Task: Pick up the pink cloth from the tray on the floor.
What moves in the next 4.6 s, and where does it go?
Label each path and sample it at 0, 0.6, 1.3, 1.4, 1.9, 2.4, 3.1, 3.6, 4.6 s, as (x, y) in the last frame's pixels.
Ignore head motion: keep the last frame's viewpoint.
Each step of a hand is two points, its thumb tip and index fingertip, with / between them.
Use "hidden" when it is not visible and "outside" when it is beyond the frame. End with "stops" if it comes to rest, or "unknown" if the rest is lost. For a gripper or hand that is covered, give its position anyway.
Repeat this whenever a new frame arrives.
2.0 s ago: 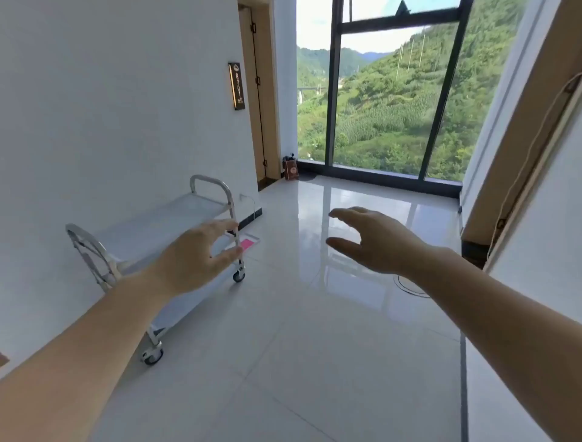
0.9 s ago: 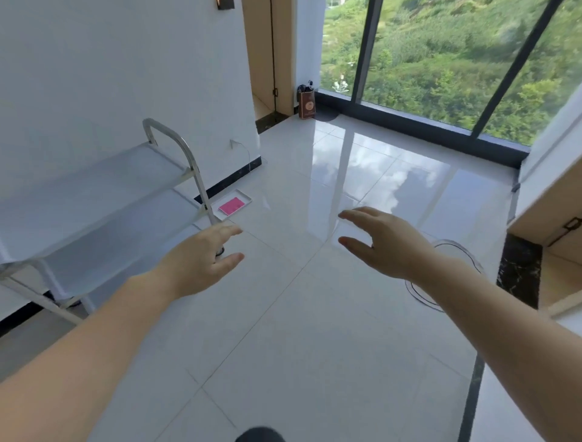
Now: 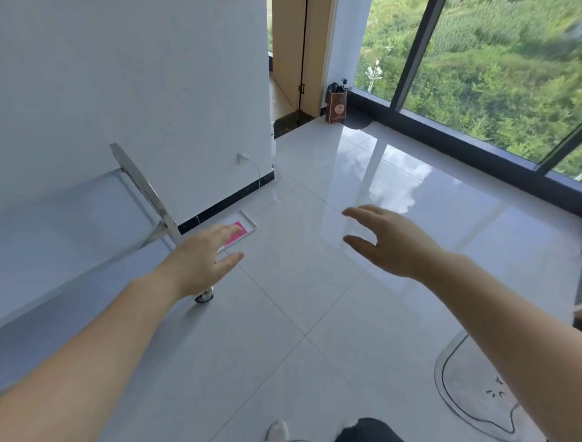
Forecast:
pink cloth: (236, 231) (236, 231) (236, 231) (236, 231) (236, 231) (236, 231) (236, 231) (231, 234) (172, 123)
left hand: (241, 251)/(241, 225) (282, 165)/(274, 154) (233, 122)/(224, 117) (225, 117)/(217, 113) (211, 125)/(203, 123) (209, 163)/(203, 164) (221, 222)/(214, 219) (220, 233)/(213, 229) (166, 138)/(157, 134)
right hand: (346, 237)/(342, 209) (343, 139)/(334, 127) (272, 98)/(264, 93) (262, 94)/(254, 90) (238, 99)/(230, 99) (231, 143)/(223, 146) (239, 213)/(233, 214) (241, 225)/(240, 226) (170, 112)/(173, 117)

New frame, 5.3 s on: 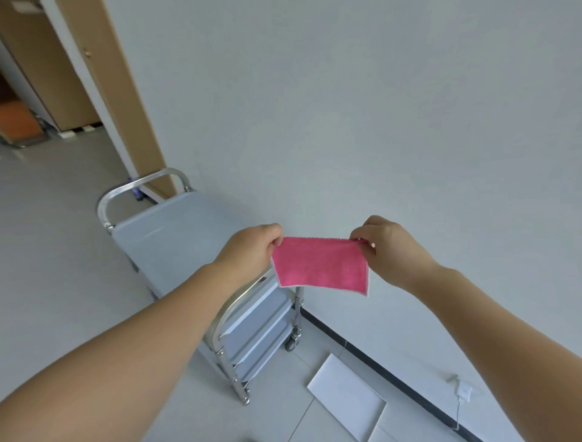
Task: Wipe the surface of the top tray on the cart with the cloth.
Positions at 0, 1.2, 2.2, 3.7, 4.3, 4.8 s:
pink cloth: (320, 263) (196, 235) (186, 280) (203, 295) (257, 271) (262, 262)
left hand: (265, 243)/(271, 248) (167, 212)/(171, 212) (184, 251)/(192, 250) (178, 273)/(193, 271) stops
right hand: (366, 239)/(349, 242) (225, 221)/(219, 222) (214, 293)/(209, 294) (190, 303)/(203, 291) (255, 270)/(269, 262) (258, 259)/(272, 253)

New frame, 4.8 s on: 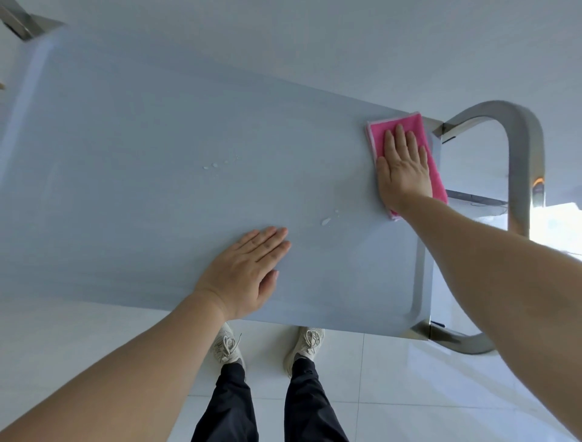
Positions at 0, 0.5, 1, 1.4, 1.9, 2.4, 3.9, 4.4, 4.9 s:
pink cloth: (406, 162) (338, 257) (328, 289) (325, 290) (328, 236) (358, 144) (278, 274) (252, 268) (282, 165)
left hand: (273, 268)/(283, 241) (278, 270)/(280, 235) (275, 271)/(276, 240) (199, 253)/(206, 228) (202, 256)/(211, 229) (203, 254)/(213, 228) (178, 245)/(189, 228) (136, 234)/(148, 214) (138, 234)/(149, 212)
right hand: (382, 156)/(391, 130) (310, 273)/(307, 239) (300, 304)/(297, 267) (303, 302)/(297, 266) (311, 240)/(307, 207) (336, 136)/(345, 107) (252, 278)/(254, 242) (229, 280)/(214, 246) (259, 161)/(259, 129)

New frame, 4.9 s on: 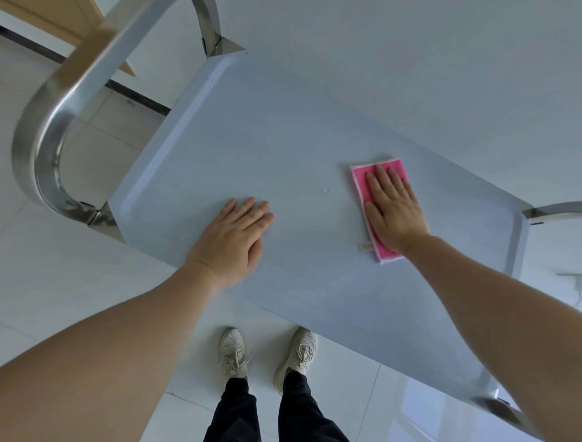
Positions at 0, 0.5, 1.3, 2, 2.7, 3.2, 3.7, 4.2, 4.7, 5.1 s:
pink cloth: (386, 210) (390, 166) (325, 236) (304, 287) (272, 273) (312, 190) (334, 139) (291, 134) (248, 208) (244, 222)
left hand: (259, 235)/(265, 218) (257, 236)/(263, 219) (259, 234)/(265, 215) (239, 226)/(248, 212) (197, 210)/(210, 193) (196, 209)/(211, 192) (190, 205)/(199, 188) (189, 205)/(200, 189) (182, 201)/(193, 179) (183, 200)/(191, 177)
right hand: (369, 201)/(372, 173) (369, 155)/(378, 129) (302, 231)/(306, 200) (281, 282)/(287, 247) (245, 275)/(245, 239) (293, 184)/(295, 155) (314, 130)/(318, 102) (267, 125)/(272, 98) (221, 204)/(225, 170) (218, 216)/(219, 184)

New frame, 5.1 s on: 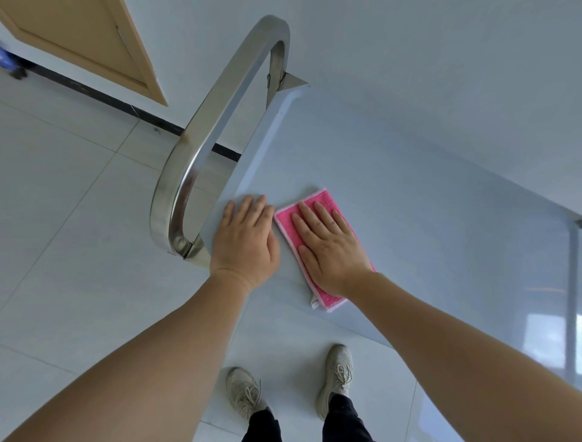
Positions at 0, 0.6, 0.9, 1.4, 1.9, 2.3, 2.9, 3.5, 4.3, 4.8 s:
pink cloth: (325, 248) (341, 176) (345, 149) (312, 111) (289, 153) (285, 167) (260, 249) (237, 268) (343, 303) (320, 309)
left hand: (271, 230)/(267, 206) (268, 230)/(264, 207) (266, 232)/(263, 214) (267, 233)/(265, 212) (267, 240)/(271, 229) (231, 297)/(240, 289) (213, 374)/(225, 356) (193, 407)/(207, 386) (225, 398)/(241, 374) (266, 384)/(274, 362)
right hand: (301, 244)/(295, 212) (322, 170)/(317, 142) (326, 142)/(324, 115) (288, 104)/(287, 77) (266, 157)/(255, 126) (257, 170)/(251, 136) (232, 259)/(219, 221) (222, 285)/(186, 261) (338, 326)/(318, 291) (365, 328)/(358, 323)

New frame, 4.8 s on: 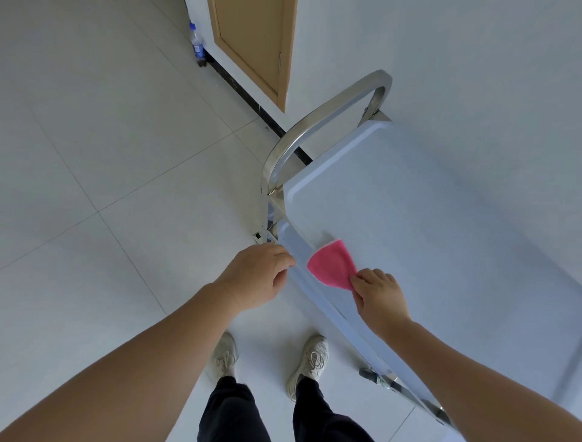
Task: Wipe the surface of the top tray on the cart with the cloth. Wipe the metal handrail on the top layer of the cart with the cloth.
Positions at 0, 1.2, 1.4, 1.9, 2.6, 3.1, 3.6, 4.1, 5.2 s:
pink cloth: (333, 265) (240, 235) (257, 210) (279, 209) (350, 283) (426, 335) (501, 404) outside outside
left hand: (282, 269)/(292, 264) (241, 224)/(234, 222) (253, 200)/(244, 201) (278, 203)/(276, 203) (349, 276)/(359, 282) (425, 327)/(428, 328) (502, 397)/(504, 397) outside outside
right hand: (359, 294)/(356, 286) (286, 300)/(279, 265) (307, 320)/(294, 291) (341, 336)/(329, 309) (395, 405)/(386, 371) outside outside outside outside

